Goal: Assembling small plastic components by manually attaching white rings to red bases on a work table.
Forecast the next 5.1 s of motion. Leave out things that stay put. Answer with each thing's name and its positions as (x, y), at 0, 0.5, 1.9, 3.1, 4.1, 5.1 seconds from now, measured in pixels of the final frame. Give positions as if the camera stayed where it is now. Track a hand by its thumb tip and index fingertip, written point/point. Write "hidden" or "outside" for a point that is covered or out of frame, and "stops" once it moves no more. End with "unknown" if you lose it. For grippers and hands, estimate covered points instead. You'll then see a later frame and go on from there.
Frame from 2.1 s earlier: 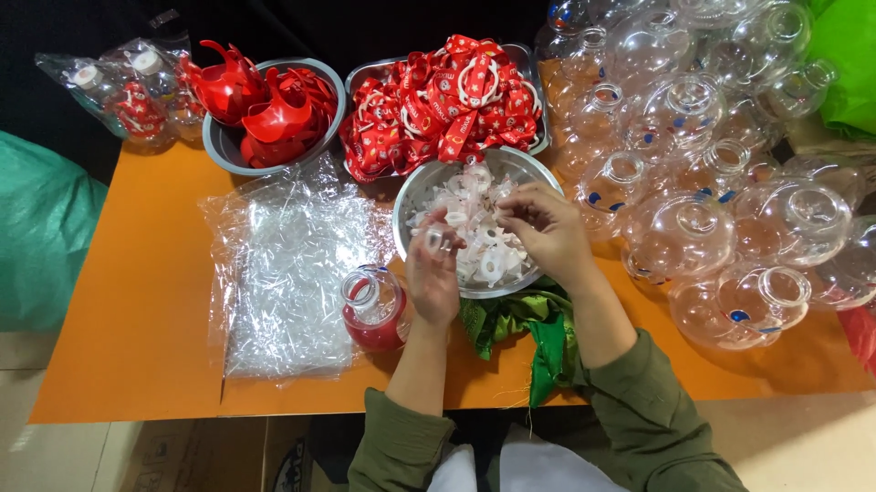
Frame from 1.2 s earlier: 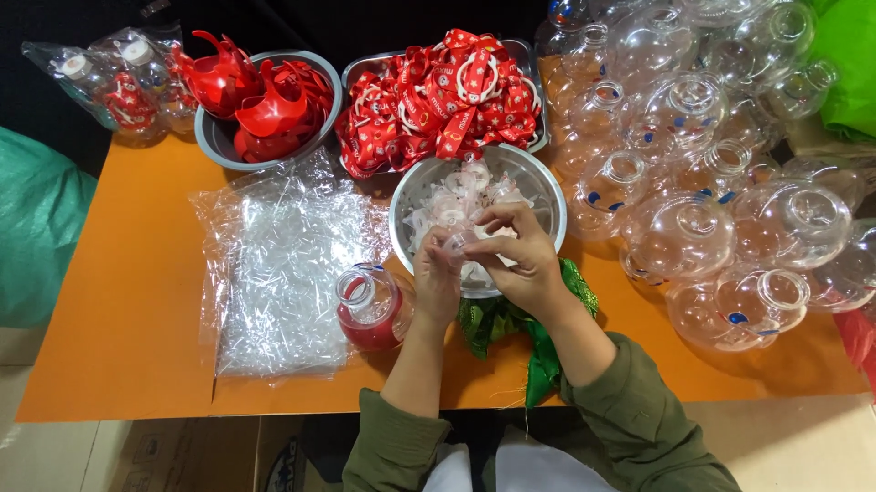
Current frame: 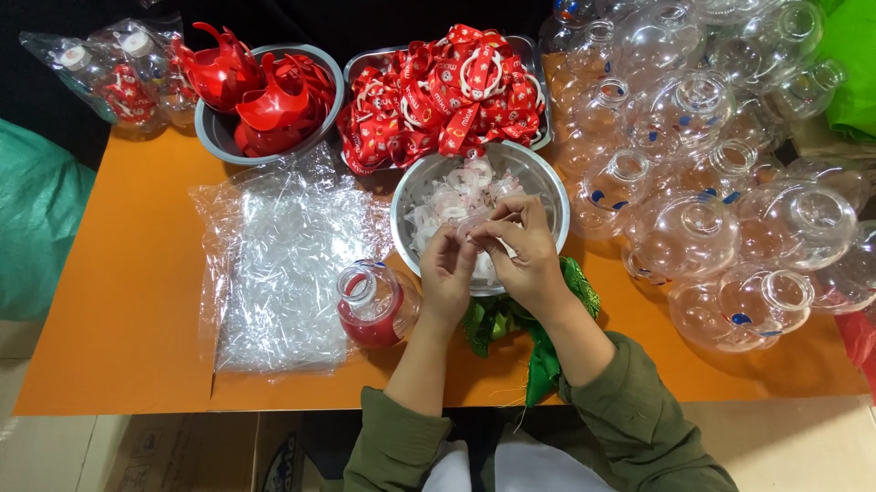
left hand: (473, 241)/(471, 246) (475, 247)/(470, 248) (469, 237)/(465, 230) (463, 233)/(466, 233) (460, 236)/(463, 230) (460, 238)/(462, 226)
right hand: (473, 230)/(473, 229) (466, 235)/(477, 201) (476, 236)/(477, 209) (469, 234)/(471, 219) (467, 234)/(466, 209) (467, 240)/(465, 210)

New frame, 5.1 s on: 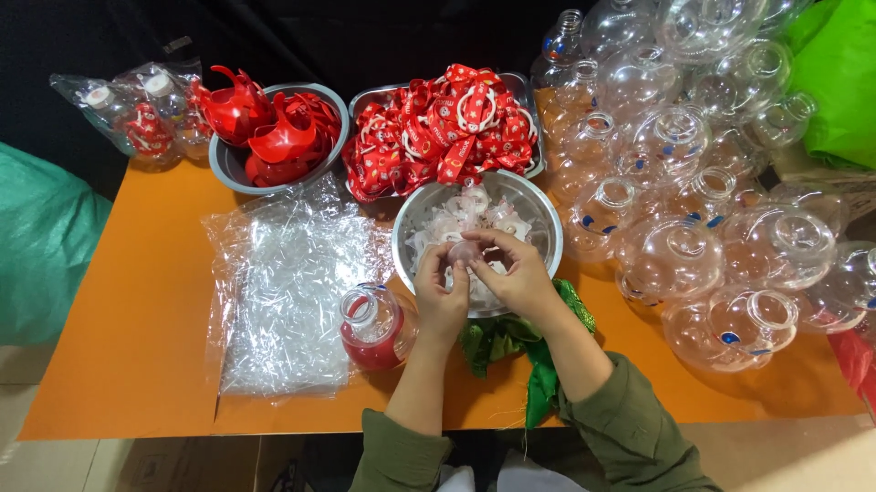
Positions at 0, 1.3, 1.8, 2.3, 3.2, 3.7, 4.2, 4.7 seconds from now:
right hand: (466, 262)/(463, 234) (485, 255)/(470, 239) (487, 254)/(470, 236) (476, 253)/(469, 221) (469, 252)/(463, 245) (464, 255)/(461, 256) (462, 253)/(476, 232) (460, 256)/(456, 248)

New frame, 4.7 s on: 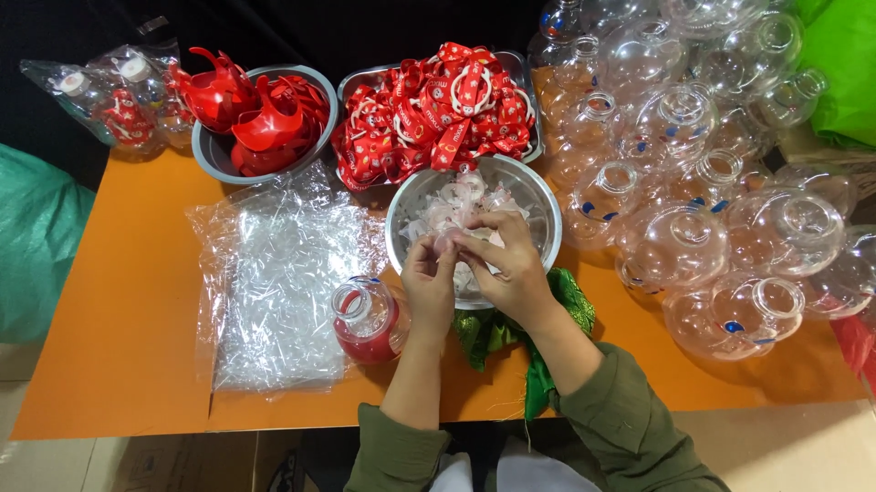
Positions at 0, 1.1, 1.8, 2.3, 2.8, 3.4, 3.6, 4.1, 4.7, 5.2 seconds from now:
small white plastic clip: hidden hidden hidden (494, 229) (482, 238) (478, 251) (475, 254) hidden hidden hidden
left hand: (452, 242)/(451, 254) (443, 240)/(447, 240) (447, 241)/(450, 243) (445, 243)/(454, 247) (453, 248)/(454, 243) (459, 262)/(440, 239) (459, 271)/(441, 244) (449, 269)/(451, 252) (462, 257)/(457, 248) (461, 262)/(450, 249)
right hand: (456, 245)/(451, 238) (504, 247)/(491, 231) (494, 243)/(495, 233) (494, 222)/(501, 215) (483, 244)/(490, 233) (477, 261)/(480, 245) (478, 258)/(484, 241) (461, 254)/(463, 250) (467, 245)/(469, 243) (465, 247)/(477, 240)

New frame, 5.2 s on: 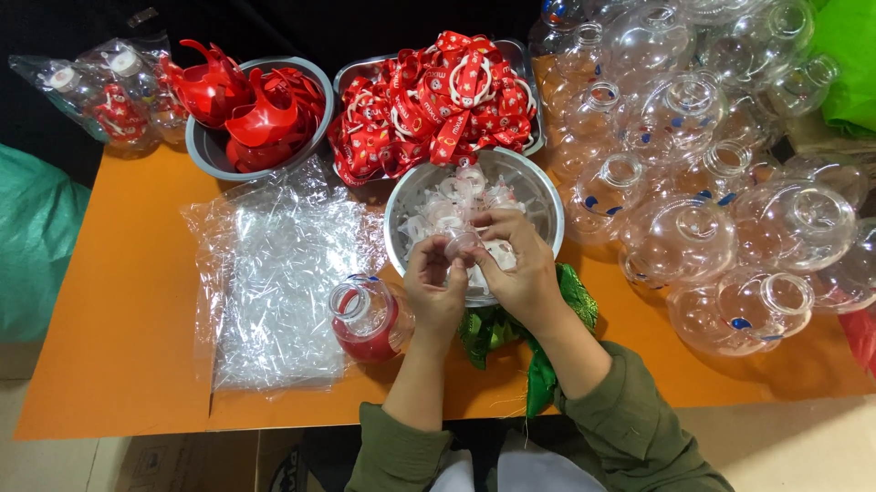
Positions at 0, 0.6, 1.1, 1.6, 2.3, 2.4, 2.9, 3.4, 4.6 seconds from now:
left hand: (462, 257)/(451, 244) (462, 254)/(456, 241) (447, 250)/(445, 231) (465, 249)/(456, 236) (468, 248)/(454, 235) (470, 251)/(455, 235) (460, 246)/(451, 230) (456, 249)/(451, 237) (446, 244)/(442, 234)
right hand: (466, 243)/(478, 235) (471, 244)/(463, 229) (465, 249)/(458, 218) (471, 240)/(479, 208) (470, 237)/(467, 233) (471, 235)/(468, 235) (469, 235)/(463, 237) (464, 238)/(477, 203) (465, 234)/(465, 218)

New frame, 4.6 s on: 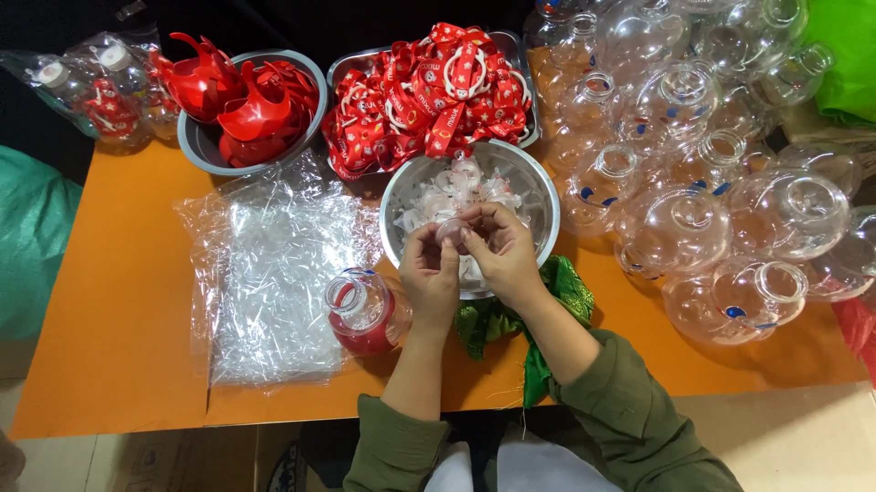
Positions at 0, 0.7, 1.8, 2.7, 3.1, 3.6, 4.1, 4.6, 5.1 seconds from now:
left hand: (443, 238)/(439, 228) (452, 235)/(446, 231) (447, 239)/(442, 241) (451, 241)/(447, 239) (452, 241)/(443, 245) (453, 241)/(455, 244) (458, 245)/(447, 226) (462, 249)/(455, 234) (447, 243)/(444, 232)
right hand: (462, 228)/(462, 212) (460, 231)/(485, 226) (456, 237)/(450, 237) (460, 234)/(461, 244) (456, 234)/(461, 245) (457, 236)/(468, 241) (464, 249)/(475, 254) (470, 248)/(474, 248) (460, 245)/(454, 217)

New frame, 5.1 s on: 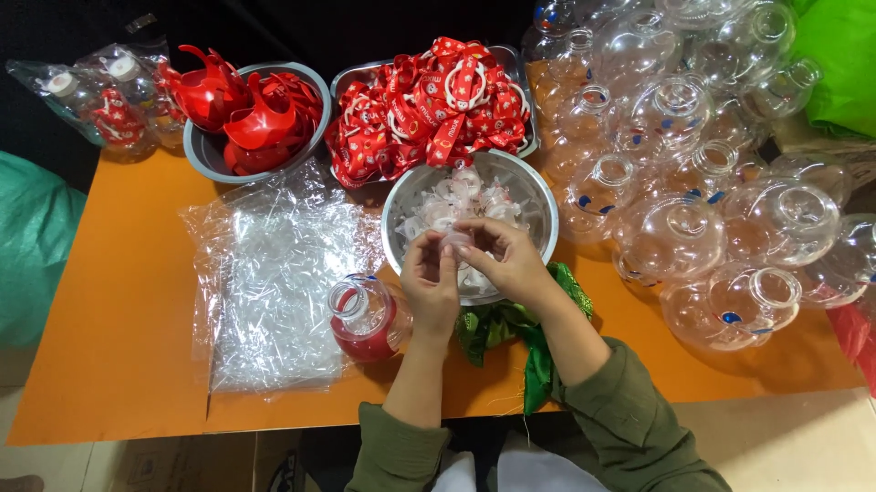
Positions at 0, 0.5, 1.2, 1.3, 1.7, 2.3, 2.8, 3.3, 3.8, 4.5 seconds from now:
translucent plastic ring cap: (456, 242) (454, 242) (451, 237) (446, 239) (445, 240) (459, 236) (452, 237) (443, 235) (461, 229) (441, 229)
left hand: (448, 248)/(445, 238) (449, 249)/(442, 239) (449, 244)/(438, 233) (443, 244)/(432, 235) (443, 242)/(432, 235) (467, 246)/(444, 234) (457, 246)/(439, 230) (450, 242)/(429, 226) (478, 246)/(441, 213) (448, 241)/(417, 218)
right hand: (460, 250)/(455, 223) (459, 244)/(457, 222) (456, 241)/(454, 216) (452, 244)/(461, 200) (451, 244)/(451, 238) (466, 232)/(462, 237) (462, 235)/(458, 235) (455, 239)/(450, 223) (463, 234)/(464, 226) (512, 231)/(507, 229)

